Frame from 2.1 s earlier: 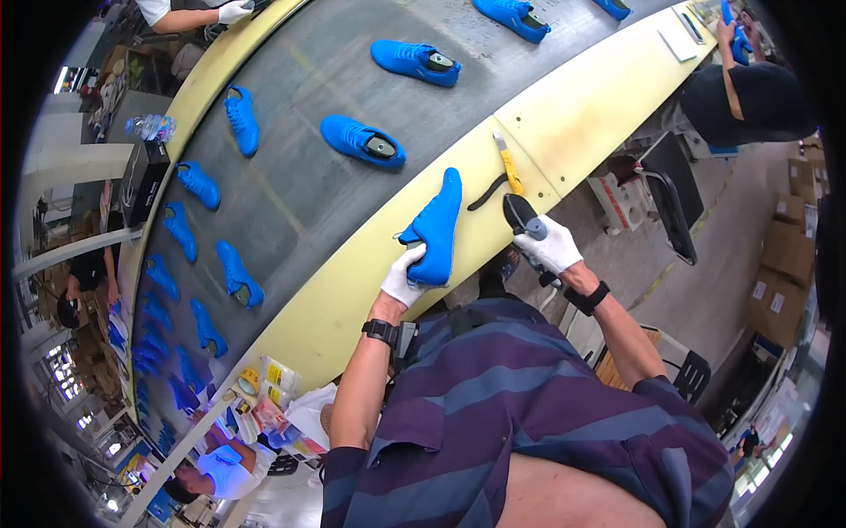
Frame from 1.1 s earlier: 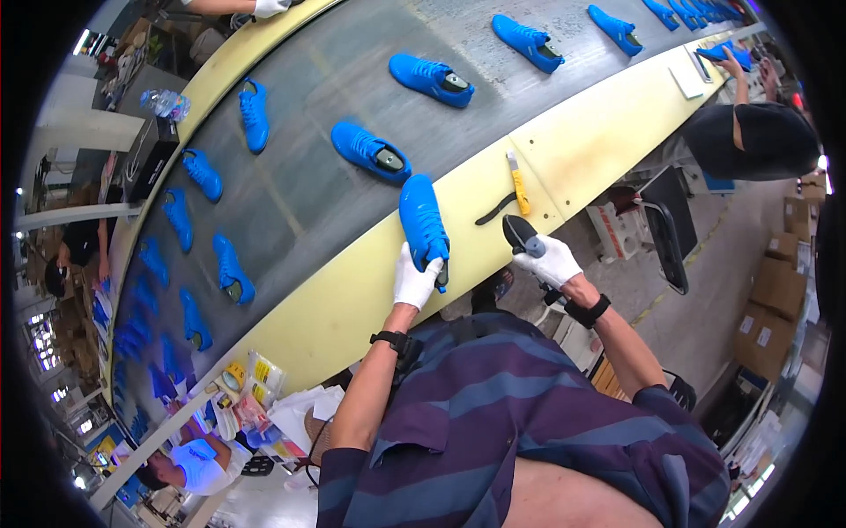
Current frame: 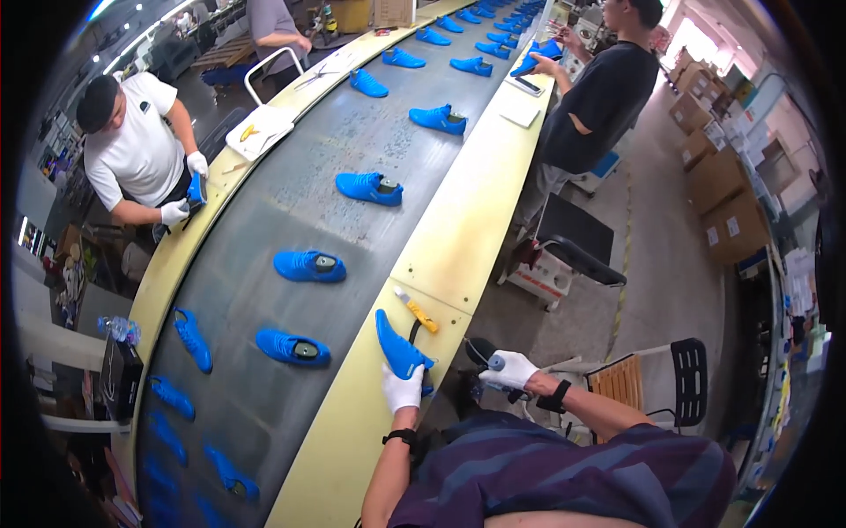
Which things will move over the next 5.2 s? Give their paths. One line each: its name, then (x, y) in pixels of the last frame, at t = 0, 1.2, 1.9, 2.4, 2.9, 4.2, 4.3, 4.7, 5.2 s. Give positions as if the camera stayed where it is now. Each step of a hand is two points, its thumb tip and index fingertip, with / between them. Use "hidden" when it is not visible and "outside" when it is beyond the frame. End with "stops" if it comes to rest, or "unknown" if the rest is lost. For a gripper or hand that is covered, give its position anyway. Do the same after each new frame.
blue sneaker: (400, 351) (407, 362) (410, 378) stops
black handheld iron with gray handle: (490, 360) (458, 336) (480, 360) (462, 369) (452, 365) (457, 373) (457, 371) (452, 364) (461, 375)
left hand: (426, 367)/(395, 358) (383, 351)/(414, 345) (402, 390)/(383, 384) (384, 374)/(379, 365) (384, 372)/(381, 365) (384, 359)/(379, 359) stops
right hand: (481, 376)/(491, 368) (452, 355)/(463, 346) (473, 377)/(479, 366) (456, 384)/(464, 380) (445, 377)/(456, 375) (450, 382)/(461, 378) (446, 383)/(458, 379) (442, 374)/(456, 369) (453, 389)/(468, 381)

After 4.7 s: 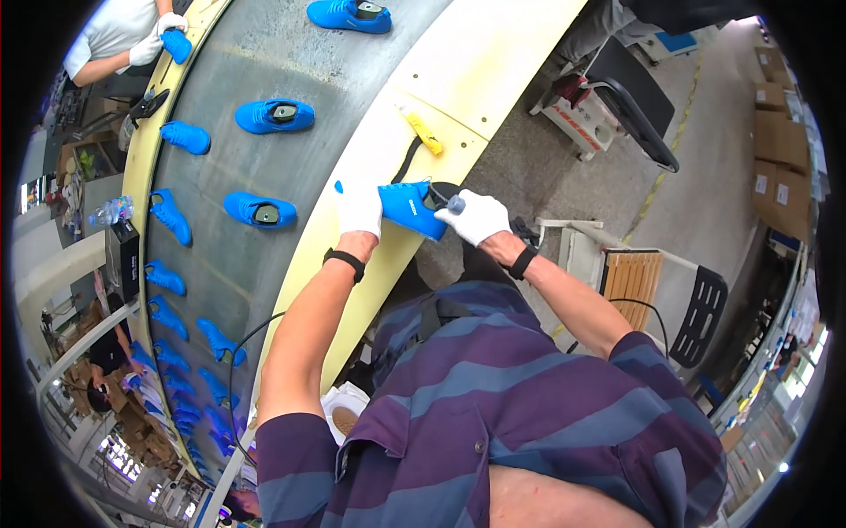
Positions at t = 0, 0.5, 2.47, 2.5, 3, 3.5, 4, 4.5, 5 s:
black handheld iron with gray handle: (452, 202) (462, 219) (468, 204) (464, 204) (458, 193) (466, 204) (464, 185) (457, 197) (462, 211)
right hand: (438, 214)/(457, 209) (449, 235)/(470, 226) (453, 215)/(469, 212) (449, 218)/(464, 213) (443, 191)/(459, 194) (451, 219)/(466, 218) (448, 195)/(462, 196) (443, 208)/(463, 209) (452, 226)/(471, 221)

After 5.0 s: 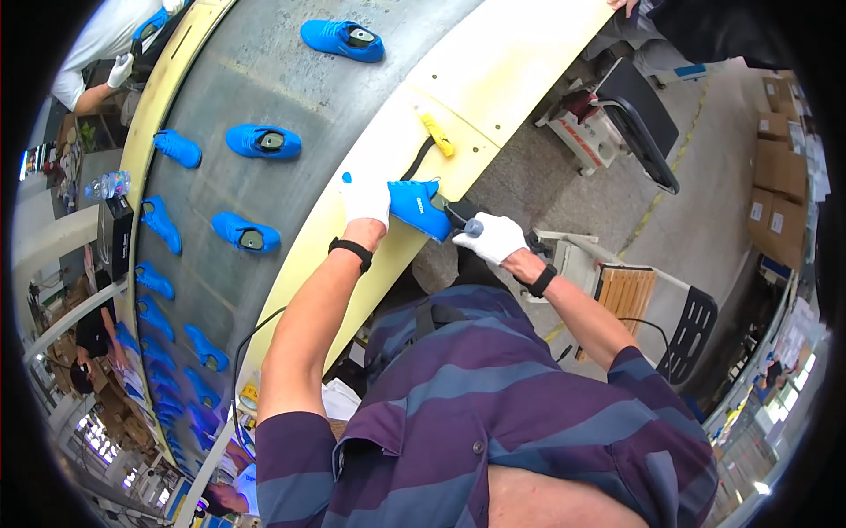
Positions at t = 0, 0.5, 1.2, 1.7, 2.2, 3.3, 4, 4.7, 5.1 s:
blue sneaker: (408, 206) (412, 204) (412, 201) (412, 198) (412, 198) (415, 198) (419, 193) (429, 187) (410, 191)
black handheld iron with gray handle: (468, 222) (473, 201) (474, 201) (467, 197) (471, 209) (465, 199) (467, 195) (501, 83) (486, 76)
left hand: (377, 175)/(376, 172) (378, 173)/(377, 169) (378, 169)/(379, 167) (379, 167)/(381, 164) (381, 166)/(382, 163) (383, 164)/(386, 162) (384, 164)/(387, 160) (401, 195)/(395, 167) (416, 201)/(412, 215)
right hand: (457, 236)/(475, 232) (455, 218)/(474, 215) (458, 217)/(476, 215) (451, 209)/(472, 209) (456, 224)/(472, 225) (451, 215)/(469, 212) (452, 210)/(471, 208) (502, 127)/(494, 114) (472, 131)/(480, 124)

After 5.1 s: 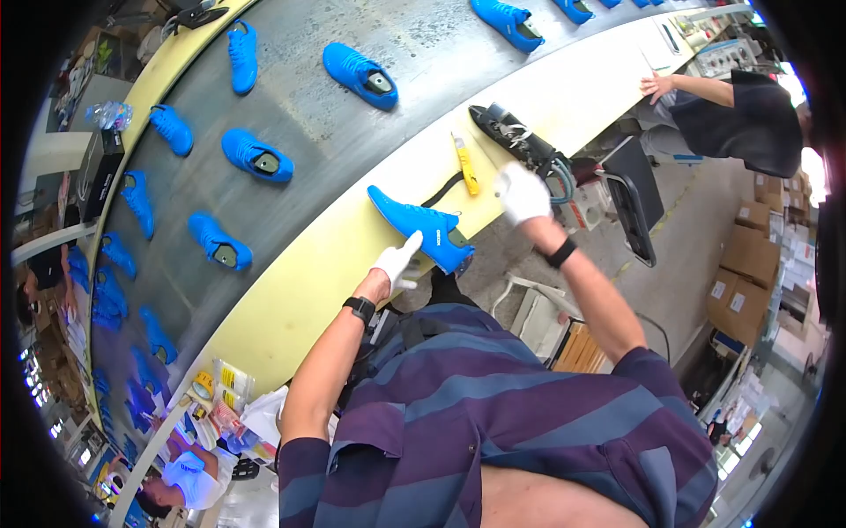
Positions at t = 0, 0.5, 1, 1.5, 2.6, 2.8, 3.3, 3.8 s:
blue sneaker: (420, 227) (419, 225) (438, 240) (452, 286) (386, 226) stops
blue sneaker: (219, 242) (219, 242) (219, 242) (219, 242) (219, 242) (219, 242) (209, 249) (282, 126)
blue sneaker: (256, 156) (256, 156) (256, 156) (256, 156) (256, 156) (256, 156) (256, 156) (313, 107)
blue sneaker: (360, 75) (360, 75) (360, 75) (360, 75) (360, 75) (360, 75) (360, 75) (356, 93)
left hand: (422, 237)/(410, 246) (418, 211)/(437, 215) (402, 198)/(448, 199) (390, 237)/(456, 235) (384, 220)/(413, 241) (348, 228)/(368, 241) (237, 250)/(224, 259) (303, 148)/(282, 146)
right hand: (495, 184)/(502, 179) (453, 247)/(463, 250) (475, 253)/(473, 259) (483, 291)/(462, 289) (456, 255)/(451, 256) (446, 258)/(443, 261) (418, 269)/(421, 272) (442, 262)/(444, 263)

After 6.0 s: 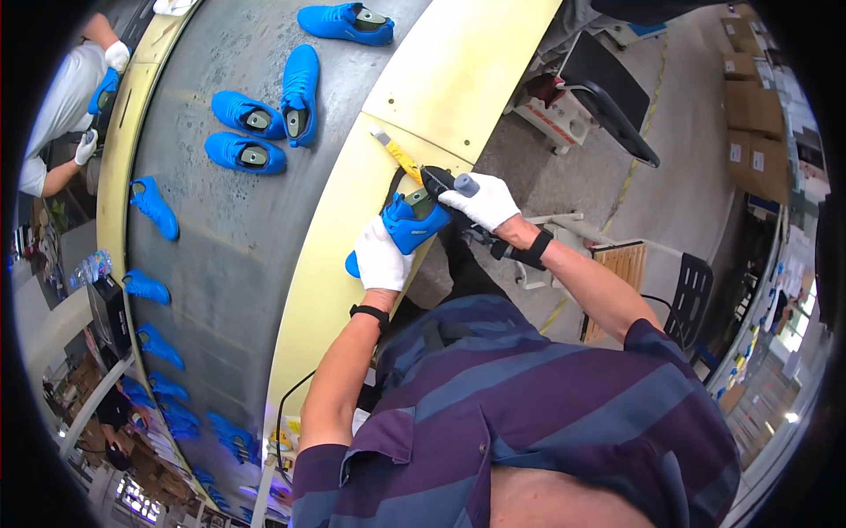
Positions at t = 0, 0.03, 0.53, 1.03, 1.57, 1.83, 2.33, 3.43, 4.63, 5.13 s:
black handheld iron with gray handle: (456, 191) (456, 191) (454, 190) (455, 189) (454, 189) (476, 188) (450, 197) (445, 193) stops
right hand: (442, 198)/(455, 193) (442, 197)/(455, 192) (443, 197)/(456, 191) (443, 198)/(457, 189) (442, 197)/(456, 187) (468, 197)/(479, 187) (436, 206)/(455, 203) (431, 204)/(452, 199) stops

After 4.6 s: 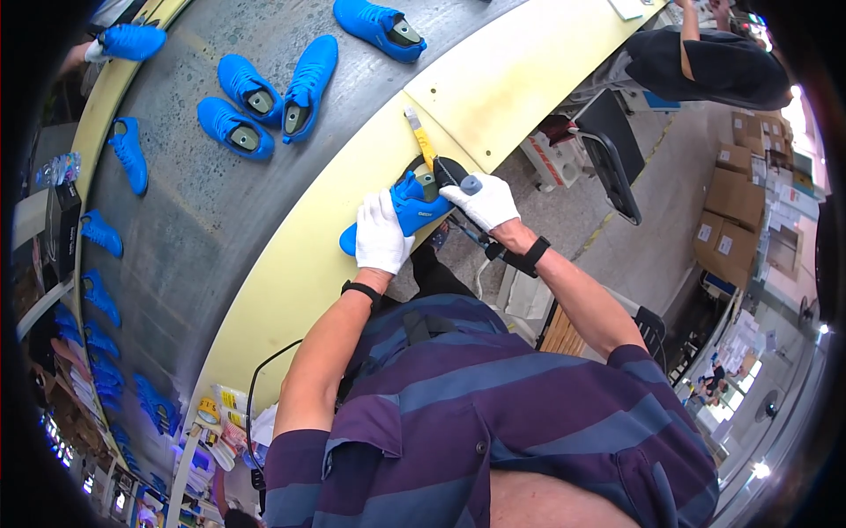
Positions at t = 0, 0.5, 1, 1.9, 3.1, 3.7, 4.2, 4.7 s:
blue sneaker: (404, 210) (402, 210) (404, 204) (402, 204) (403, 198) (399, 233) (381, 255) (405, 273)
black handheld iron with gray handle: (460, 185) (459, 184) (500, 186) (467, 204) (462, 169) (468, 85) (470, 91) (533, 120)
left hand: (407, 233)/(383, 187) (407, 233)/(383, 187) (400, 225)/(376, 185) (397, 231)/(380, 190) (400, 226)/(381, 182) (390, 269)/(362, 216) (382, 291)/(334, 235) (397, 305)/(361, 246)
right hand: (443, 191)/(462, 197) (441, 192)/(459, 195) (481, 191)/(497, 190) (449, 213)/(465, 216) (444, 171)/(458, 176) (454, 78)/(466, 70) (464, 87)/(472, 70) (414, 246)/(394, 212)

